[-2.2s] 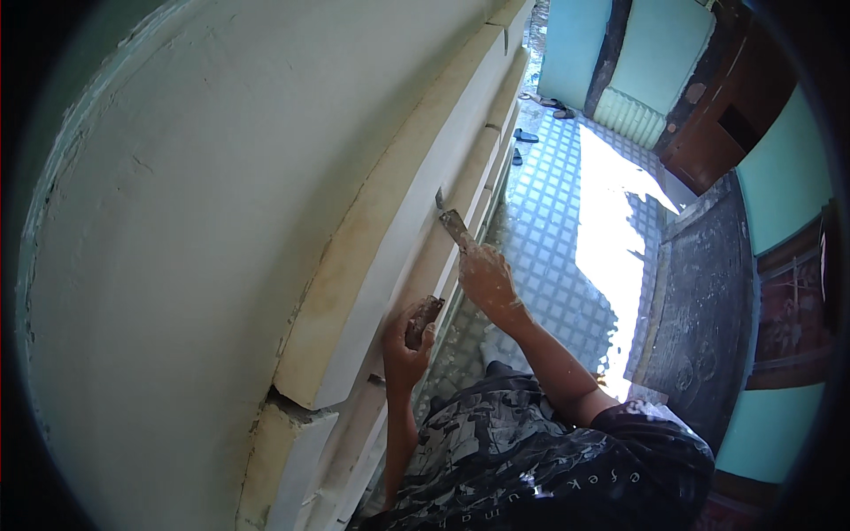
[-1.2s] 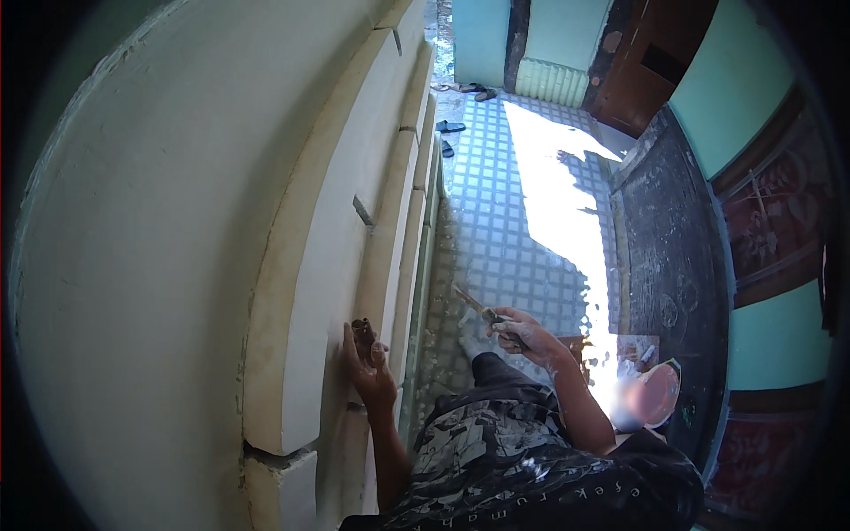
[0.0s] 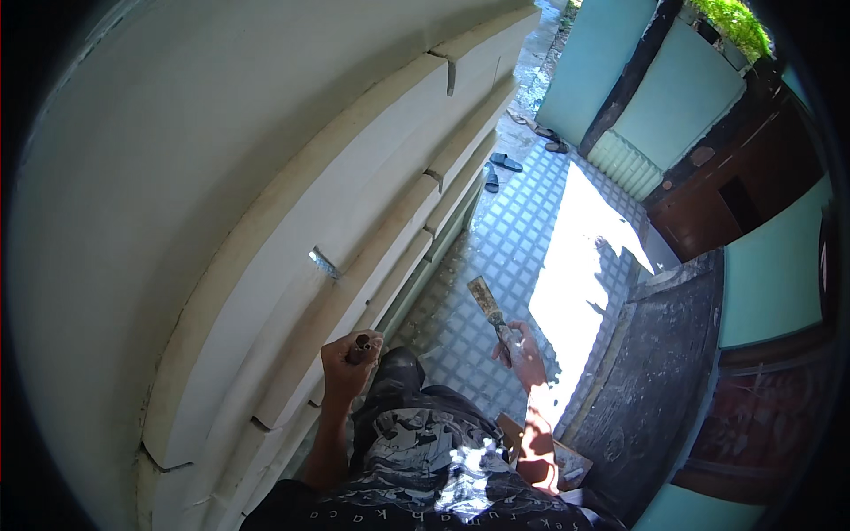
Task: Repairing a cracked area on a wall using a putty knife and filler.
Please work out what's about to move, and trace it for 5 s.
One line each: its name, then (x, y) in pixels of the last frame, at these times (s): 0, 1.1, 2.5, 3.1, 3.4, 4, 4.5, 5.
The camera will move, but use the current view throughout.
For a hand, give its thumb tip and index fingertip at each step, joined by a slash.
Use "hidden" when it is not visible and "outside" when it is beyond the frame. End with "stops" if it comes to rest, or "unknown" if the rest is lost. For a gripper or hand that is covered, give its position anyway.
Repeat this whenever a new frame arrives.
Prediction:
putty knife with black and yellow handle: (497, 320) (479, 158) (535, 87) (541, 94) (537, 90) (545, 83) (531, 76) (530, 78)
small scraper with brown wooden handle: (359, 348) (417, 213) (434, 188) (432, 189) (431, 190) (425, 196) (421, 199) (417, 200)
left hand: (378, 342)/(377, 337) (418, 215)/(419, 199) (440, 187)/(439, 182) (440, 187)/(438, 181) (437, 188)/(436, 184) (432, 193)/(430, 190) (425, 193)/(425, 196) (423, 194)/(422, 199)
right hand: (498, 334)/(501, 329) (484, 164)/(488, 158) (555, 86)/(560, 86) (550, 90)/(546, 92) (546, 85)/(539, 87) (559, 78)/(557, 79) (547, 60)/(547, 68) (557, 65)/(548, 71)

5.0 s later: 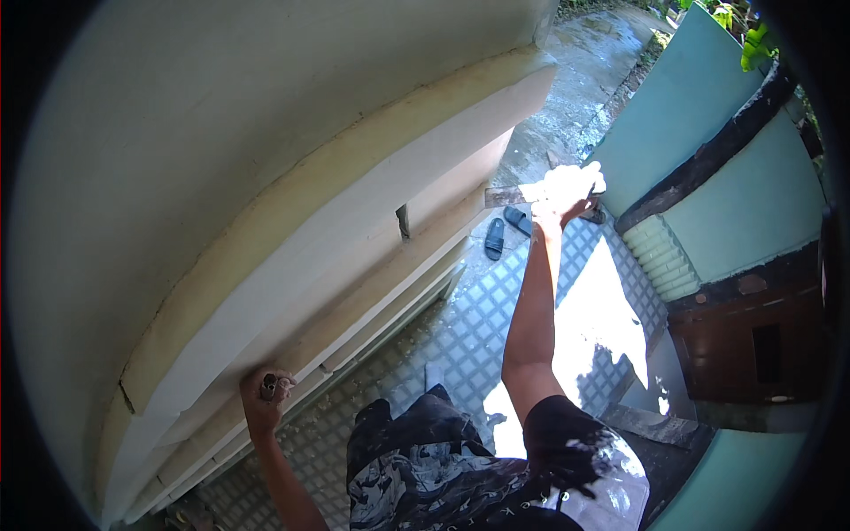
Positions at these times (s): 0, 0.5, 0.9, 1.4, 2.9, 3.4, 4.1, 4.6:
putty knife with black and yellow handle: (531, 194) (531, 190) (510, 205) (501, 209) (565, 220) (546, 213) (498, 228) (508, 234)
left hand: (282, 379)/(282, 381) (283, 378)/(283, 380) (282, 378)/(283, 381) (281, 377)/(282, 380) (301, 385)/(297, 380) (297, 382)/(292, 379) (282, 370)/(259, 365) (285, 363)/(283, 358)
right hand: (589, 184)/(572, 182) (558, 174)/(550, 183) (563, 182)/(553, 187) (549, 180)/(547, 189) (606, 216)/(593, 235) (568, 194)/(551, 205) (529, 221)/(510, 225) (533, 233)/(516, 232)

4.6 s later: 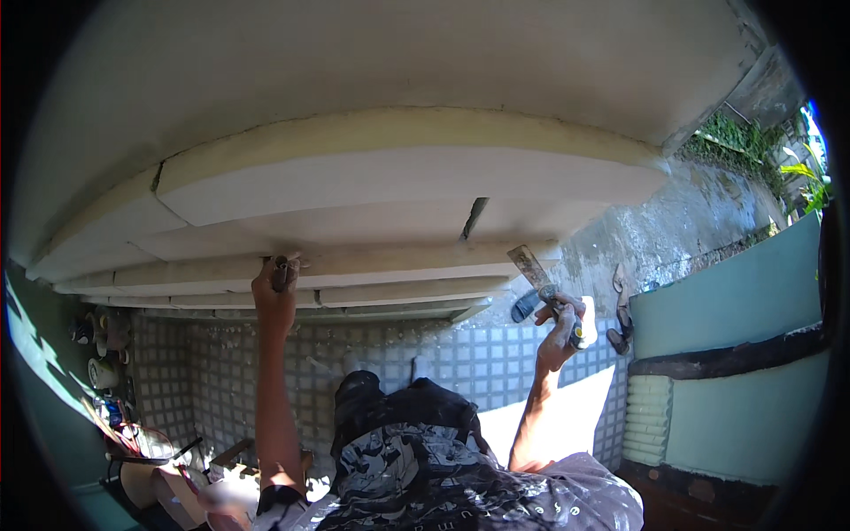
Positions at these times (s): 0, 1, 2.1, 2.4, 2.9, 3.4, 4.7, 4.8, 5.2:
putty knife with black and yellow handle: (546, 292) (499, 299) (441, 306) (341, 304) (221, 308) (234, 290) (127, 310) (115, 298) (100, 282)
small scraper with brown wooden handle: (282, 272) (393, 310) (320, 378) (291, 409) (245, 439) (217, 408) (169, 382) (162, 386) (148, 393)
left hand: (293, 264)/(294, 259) (388, 308)/(394, 263) (325, 380)/(296, 348) (299, 412)/(268, 393) (249, 437)/(228, 423) (221, 409)/(212, 400) (172, 374)/(163, 369) (165, 378)/(156, 374) (151, 388)/(145, 381)
right hand: (566, 305)/(553, 295) (487, 319)/(489, 314) (450, 320)/(453, 314) (352, 319)/(351, 310) (226, 308)/(228, 308) (239, 291)/(243, 292) (131, 309)/(128, 304) (119, 302)/(115, 297) (105, 285)/(104, 281)

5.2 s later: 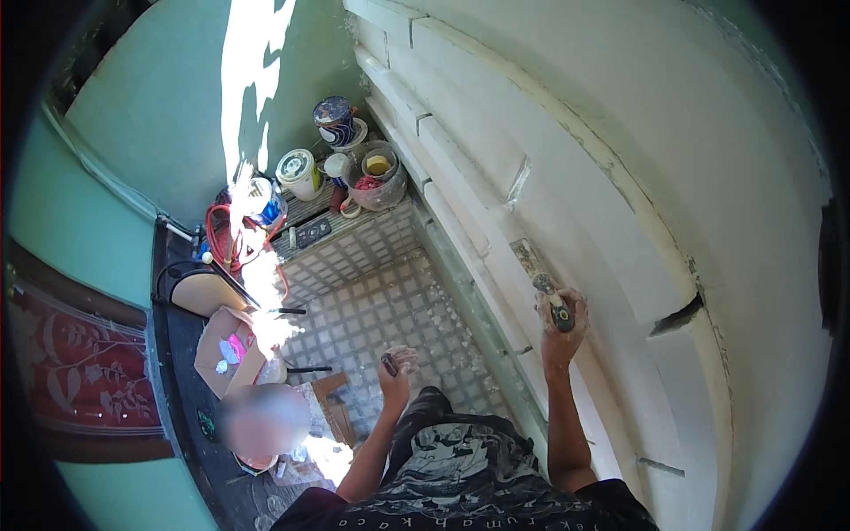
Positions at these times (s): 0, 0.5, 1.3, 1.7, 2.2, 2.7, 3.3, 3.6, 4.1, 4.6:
putty knife with black and yellow handle: (543, 281) (509, 237) (491, 400) (544, 432) (561, 464) (584, 458) (575, 419) (533, 432) (532, 453) (525, 368)
small scraper with brown wooden handle: (390, 364) (372, 347) (501, 313) (477, 266) (522, 369) (477, 383) (441, 424) (446, 399) (502, 357) (405, 377)
left hand: (404, 370)/(402, 350) (385, 353)/(384, 340) (497, 305)/(522, 278) (479, 261)/(489, 234) (541, 357)/(546, 337) (478, 385)/(476, 355) (456, 432)/(453, 405) (457, 408)/(443, 379) (493, 354)/(512, 328) (406, 389)/(406, 367)
right hand: (549, 300)/(554, 298) (506, 253)/(517, 242) (488, 403)/(496, 398) (543, 436)/(551, 433) (569, 469)/(571, 460) (588, 479)/(594, 463) (578, 440)/(588, 419) (540, 448)/(545, 431) (531, 464)/(538, 451) (523, 383)/(530, 369)

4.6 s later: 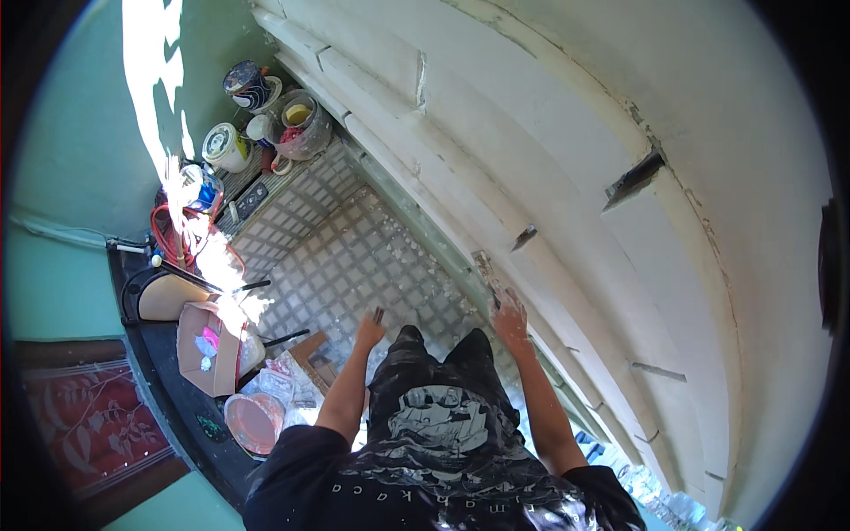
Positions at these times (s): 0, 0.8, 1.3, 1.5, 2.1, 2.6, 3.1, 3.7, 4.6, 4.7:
putty knife with black and yellow handle: (491, 281) (486, 271) (477, 268) (482, 270) (478, 264) (478, 261) (473, 256) (471, 255) (462, 248) (464, 250)
small scraper with brown wooden handle: (377, 316) (365, 374) (366, 336) (367, 347) (365, 356) (364, 365) (364, 367) (366, 378) (360, 380) (359, 378)
left hand: (381, 328)/(375, 306) (376, 379)/(371, 371) (379, 343)/(370, 327) (379, 353)/(372, 339) (378, 362)/(369, 348) (377, 368)/(369, 356) (378, 372)/(370, 361) (378, 379)/(370, 368) stops
right hand: (493, 298)/(497, 282) (483, 287)/(478, 272) (478, 282)/(475, 272) (482, 286)/(481, 278) (477, 284)/(477, 276) (475, 279)/(476, 274) (471, 270)/(464, 246) (472, 269)/(463, 239) (457, 254)/(446, 228) (459, 255)/(449, 229)

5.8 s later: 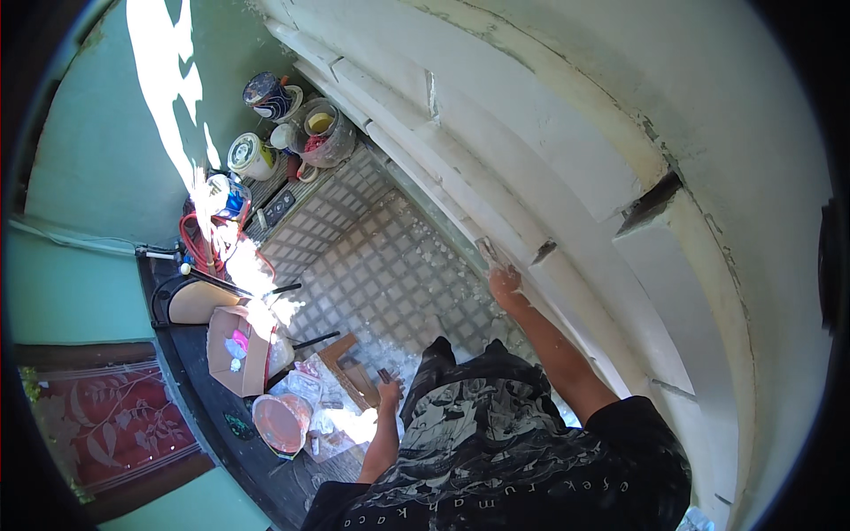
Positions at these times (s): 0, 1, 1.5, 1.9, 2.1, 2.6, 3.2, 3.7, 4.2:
putty knife with black and yellow handle: (493, 262) (487, 266) (482, 259) (486, 260) (488, 259) (481, 264) (528, 349) (539, 373) (519, 381)
small scraper with brown wooden handle: (385, 377) (390, 394) (388, 402) (385, 389) (385, 392) (390, 404) (473, 312) (471, 282) (424, 229)
left hand: (397, 383)/(390, 373) (402, 395)/(398, 387) (400, 404)/(394, 393) (398, 394)/(392, 382) (397, 395)/(390, 384) (401, 405)/(396, 396) (475, 309)/(476, 290) (477, 287)/(494, 257) (432, 233)/(425, 211)
right hand: (487, 279)/(482, 253) (489, 276)/(478, 249) (484, 274)/(476, 250) (486, 270)/(478, 246) (483, 267)/(477, 244) (479, 271)/(472, 248) (526, 366)/(520, 339) (525, 386)/(537, 366) (504, 391)/(521, 373)

